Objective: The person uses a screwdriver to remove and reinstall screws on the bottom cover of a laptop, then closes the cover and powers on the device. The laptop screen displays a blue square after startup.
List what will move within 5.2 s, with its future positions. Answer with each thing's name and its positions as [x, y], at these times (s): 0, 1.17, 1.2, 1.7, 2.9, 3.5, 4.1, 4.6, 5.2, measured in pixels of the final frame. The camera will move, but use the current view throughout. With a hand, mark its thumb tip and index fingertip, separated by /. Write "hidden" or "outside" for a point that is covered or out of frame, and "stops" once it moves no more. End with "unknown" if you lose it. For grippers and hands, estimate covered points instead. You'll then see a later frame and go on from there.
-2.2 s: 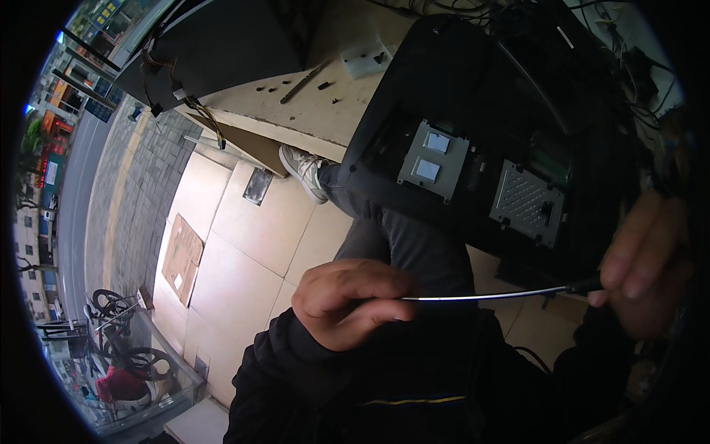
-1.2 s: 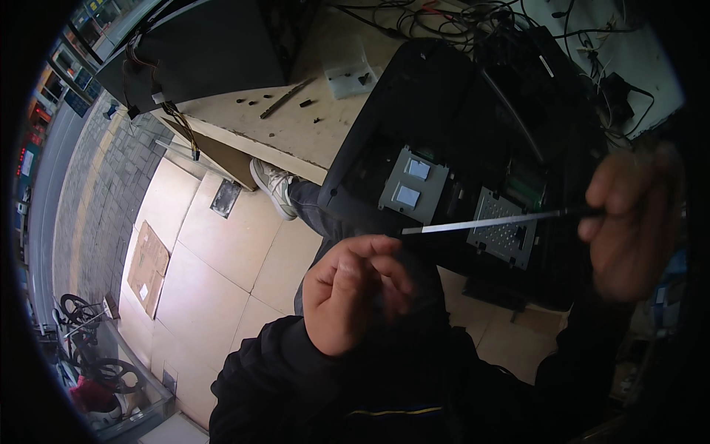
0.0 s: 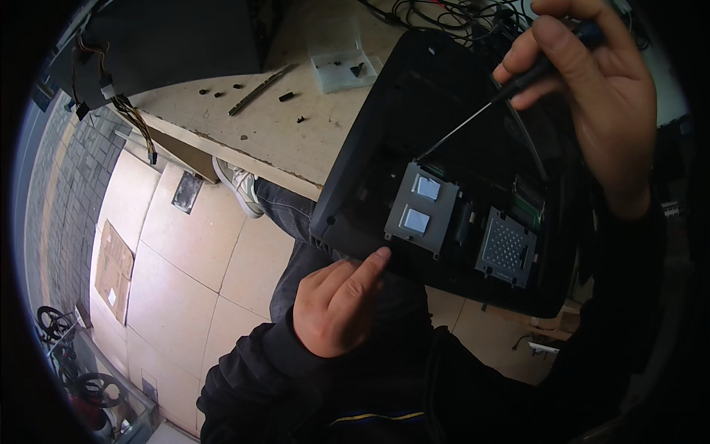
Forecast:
long black-handled screwdriver: [501, 95] [506, 107] [505, 109] [506, 113] [506, 109] [399, 15] [410, 9] [435, 20] [407, 15]
tiny black screw: [416, 160] [423, 163] [423, 163] [424, 159] [432, 141] hidden hidden hidden hidden
left hand: [371, 278]/[387, 244] [368, 278]/[386, 244] [368, 278]/[387, 244] [370, 277]/[387, 247] [313, 225]/[320, 204] [292, 206]/[297, 186] [275, 88]/[300, 87] [307, 99]/[323, 86] [285, 102]/[308, 97]
right hand: outside [578, 42]/[600, 39] [574, 41]/[596, 37] [536, 87]/[546, 54] [535, 95]/[548, 36] [424, 2]/outside outside outside outside

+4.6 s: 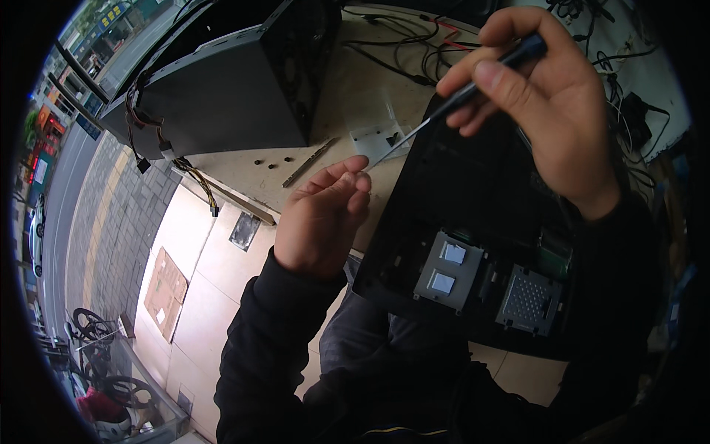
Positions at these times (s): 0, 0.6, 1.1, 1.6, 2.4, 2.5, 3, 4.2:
long black-handled screwdriver: [442, 111] [423, 94] [420, 95] [421, 99] [419, 103] [420, 102] [422, 138] [490, 140]
left hand: [347, 175]/[361, 161] [329, 175]/[349, 169] [325, 170]/[352, 167] [327, 171]/[352, 169] [333, 168]/[357, 168] [332, 169]/[357, 168] [340, 167]/[363, 165] [340, 183]/[374, 180]
right hand: [522, 28]/[516, 10] [443, 73]/[439, 54] [436, 79]/[431, 61] [435, 83]/[431, 67] [433, 89]/[429, 72] [436, 88]/[429, 69] [469, 109]/[457, 63] [574, 118]/[554, 53]

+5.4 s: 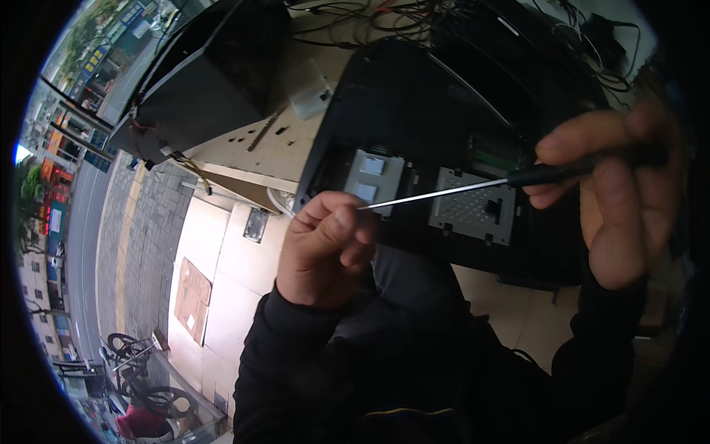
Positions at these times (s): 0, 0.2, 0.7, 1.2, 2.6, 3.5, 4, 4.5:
long black-handled screwdriver: [519, 179] [526, 189] [555, 166] [535, 110] [492, 105] [537, 117] [535, 116] [491, 112]
tiny black screw: [358, 209] [383, 210] [405, 220] [458, 167] [453, 167] [458, 169] [459, 170] [453, 162]
left hand: [335, 208]/[353, 205] [357, 213]/[367, 211] [383, 226]/[398, 211] [379, 270]/[400, 265] [375, 269]/[397, 265] [430, 264]/[447, 213] [434, 263]/[446, 213] [421, 260]/[446, 212]
right hand: [611, 170]/[625, 81] [617, 182]/[631, 101] [626, 129]/[603, 68] [582, 43]/[588, 26] [509, 20]/outside [567, 75]/[558, 62] [572, 78]/[562, 60] [541, 24]/[539, 4]

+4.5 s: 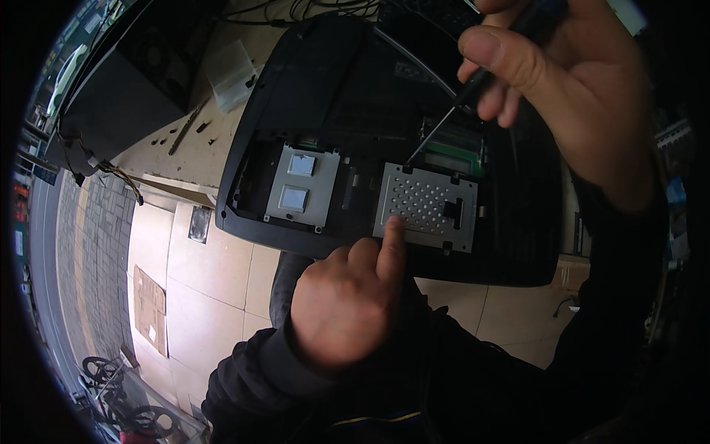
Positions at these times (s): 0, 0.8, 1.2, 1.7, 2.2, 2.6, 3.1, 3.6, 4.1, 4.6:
long black-handled screwdriver: [464, 97] [466, 92] [469, 105] [476, 107] [564, 167] [528, 316] [506, 329] [495, 330] [484, 336] [476, 339]
left hand: [370, 270]/[396, 214] [352, 296]/[373, 303] [347, 304]/[373, 298] [337, 298]/[352, 298] [310, 315]/[338, 314] [297, 320]/[331, 317] [287, 331]/[320, 326] [290, 318]/[327, 329] [311, 312]/[327, 321] [337, 311]/[340, 313]
right hand: outside outside [538, 3]/outside [529, 37]/outside [600, 153]/[604, 99] [572, 303]/[567, 296] [575, 331]/[603, 288] [562, 336]/[605, 287] [545, 338]/[615, 309] [520, 346]/[593, 320]

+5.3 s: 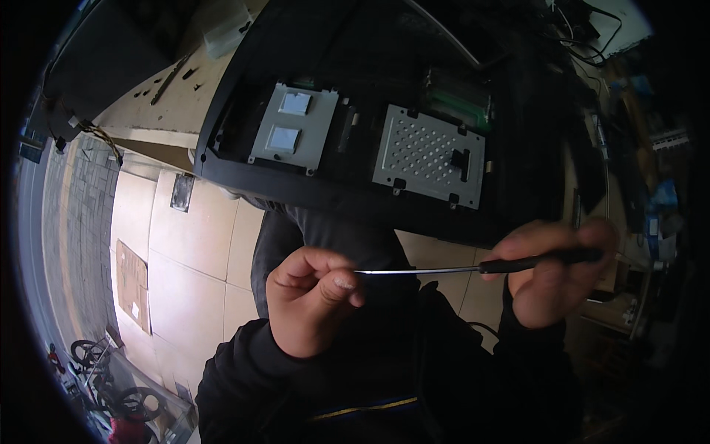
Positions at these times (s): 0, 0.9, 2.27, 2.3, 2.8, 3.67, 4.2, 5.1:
long black-handled screwdriver: [491, 266] [532, 281] [613, 214] [608, 212] [608, 214] [580, 268] [570, 267] [589, 197]
tiny black screw: hidden [343, 272] [467, 209] [466, 209] [446, 217] [401, 265] [408, 267] [455, 207]
left hand: [342, 271]/[346, 267] [318, 252]/[354, 287] [324, 239]/[371, 273] [324, 240]/[370, 273] [375, 250]/[412, 258] [382, 257]/[411, 259] [388, 263]/[417, 250] [357, 237]/[405, 261]
right hand: [536, 267]/[590, 203] [581, 293]/[584, 246] [663, 230]/[642, 200] [664, 229]/[642, 194] [667, 221]/[641, 191] [622, 282]/[618, 225] [597, 255]/[591, 235] [645, 204]/[666, 114]

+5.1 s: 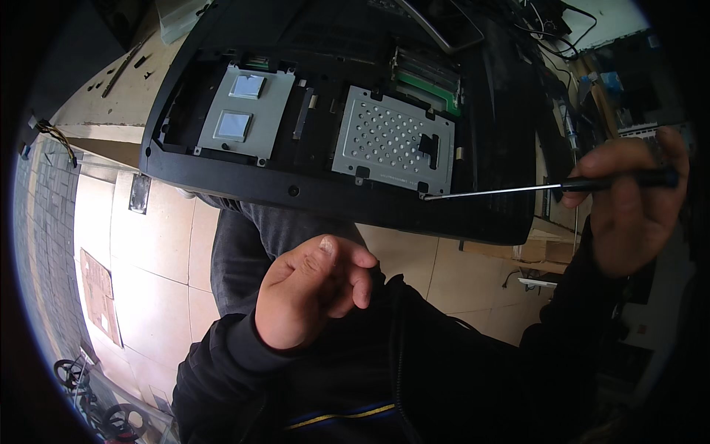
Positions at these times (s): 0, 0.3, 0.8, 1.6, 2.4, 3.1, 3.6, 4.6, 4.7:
long black-handled screwdriver: [570, 185] [567, 181] [563, 178] [551, 164] [550, 159] [557, 176] [555, 176] [554, 184] [550, 190]
left hand: [317, 234]/[371, 257] [315, 232]/[370, 257] [317, 234]/[369, 257] [317, 236]/[366, 257] [320, 236]/[365, 258] [335, 242]/[363, 219] [338, 256]/[359, 233] [324, 252]/[340, 240] [320, 250]/[337, 245]
right hand: [629, 193]/[653, 106] [625, 189]/[650, 101] [636, 174]/[643, 86] [660, 118]/[613, 87] [639, 117]/[620, 87] [627, 182]/[635, 85] [619, 176]/[649, 79] [613, 191]/[652, 98] [611, 187]/[643, 97]

